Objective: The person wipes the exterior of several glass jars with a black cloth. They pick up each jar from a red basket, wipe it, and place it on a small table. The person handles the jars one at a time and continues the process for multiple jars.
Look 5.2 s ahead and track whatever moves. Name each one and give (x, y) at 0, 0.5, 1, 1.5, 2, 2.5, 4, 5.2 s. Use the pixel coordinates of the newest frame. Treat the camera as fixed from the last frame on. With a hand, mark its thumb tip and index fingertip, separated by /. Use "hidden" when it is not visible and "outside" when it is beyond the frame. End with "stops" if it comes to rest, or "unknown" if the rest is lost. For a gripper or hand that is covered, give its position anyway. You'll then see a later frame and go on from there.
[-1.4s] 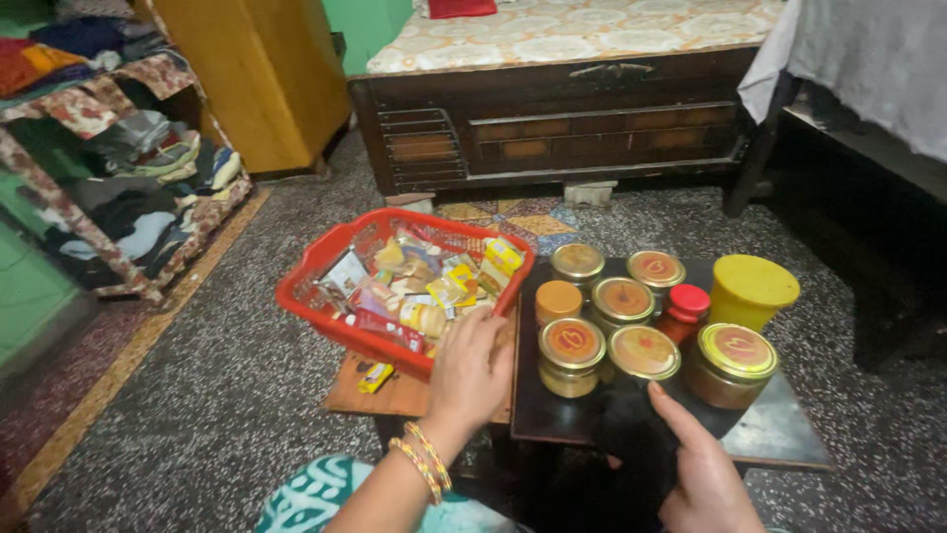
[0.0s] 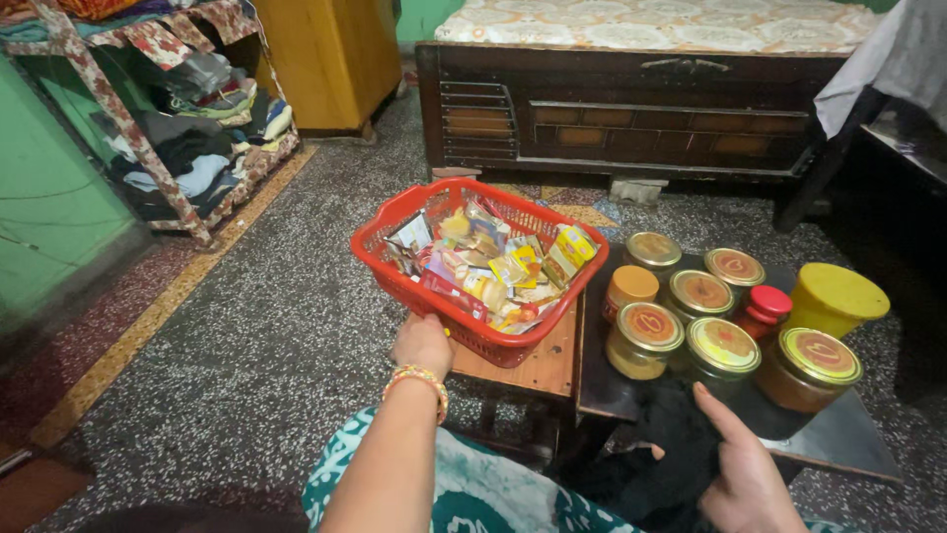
black cloth: (666, 456) (664, 453) (671, 452) (667, 423) (639, 379) (641, 375) (658, 390) (640, 411)
small yellow-labelled jar: (485, 290) (485, 290) (485, 290) (485, 290) (485, 290) (485, 290) (607, 342) (611, 418)
small yellow sachet: hidden (451, 344) (422, 327) hidden hidden hidden (403, 332) (403, 332)
left hand: (436, 337)/(431, 331) (454, 338)/(460, 341) (420, 329)/(422, 332) (418, 321)/(398, 321) (403, 272)/(389, 257) (472, 277)/(489, 255) (607, 328)/(613, 327) (607, 438)/(608, 390)
right hand: (700, 394)/(668, 394) (694, 388)/(661, 389) (706, 391)/(674, 390) (697, 363)/(668, 358) (662, 317)/(635, 317) (656, 326)/(629, 327) (715, 332)/(691, 320) (624, 381)/(632, 402)

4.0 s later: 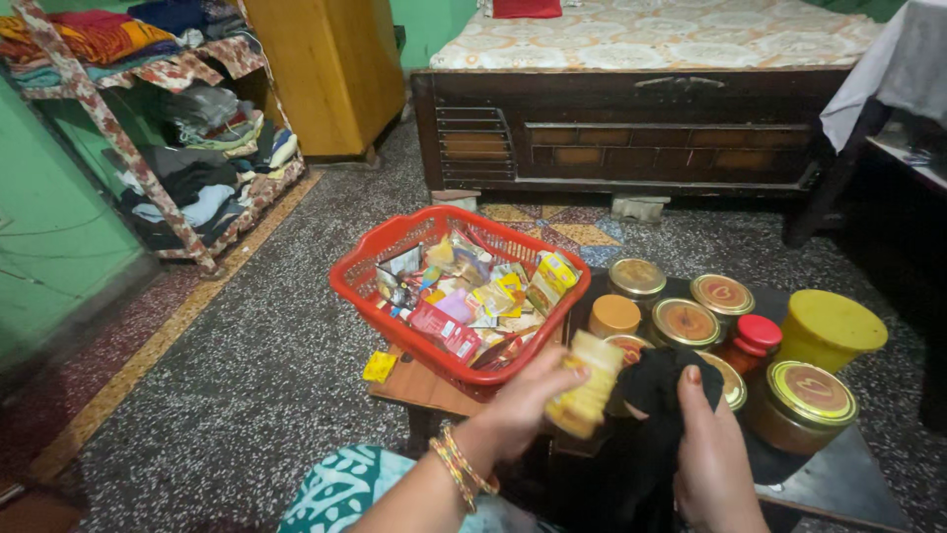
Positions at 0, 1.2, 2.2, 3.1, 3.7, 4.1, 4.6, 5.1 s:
black cloth: (639, 437) (621, 460) (617, 486) (571, 520) (573, 498) (610, 486) (668, 441) (555, 400)
small yellow-labelled jar: (584, 385) (590, 467) (574, 439) (554, 422) (492, 404) (426, 353) (486, 350) (532, 350)
left hand: (583, 370)/(592, 367) (585, 490)/(585, 437) (582, 468)/(590, 414) (567, 449)/(572, 389) (497, 442)/(532, 360) (425, 388)/(457, 304) (509, 376)/(506, 308) (524, 336)/(553, 321)
right hand: (697, 375)/(674, 360) (602, 427)/(614, 448) (621, 412)/(626, 398) (559, 505)/(588, 391) outside/(583, 499) (687, 485)/(667, 441) (765, 333)/(719, 319) (506, 442)/(577, 347)

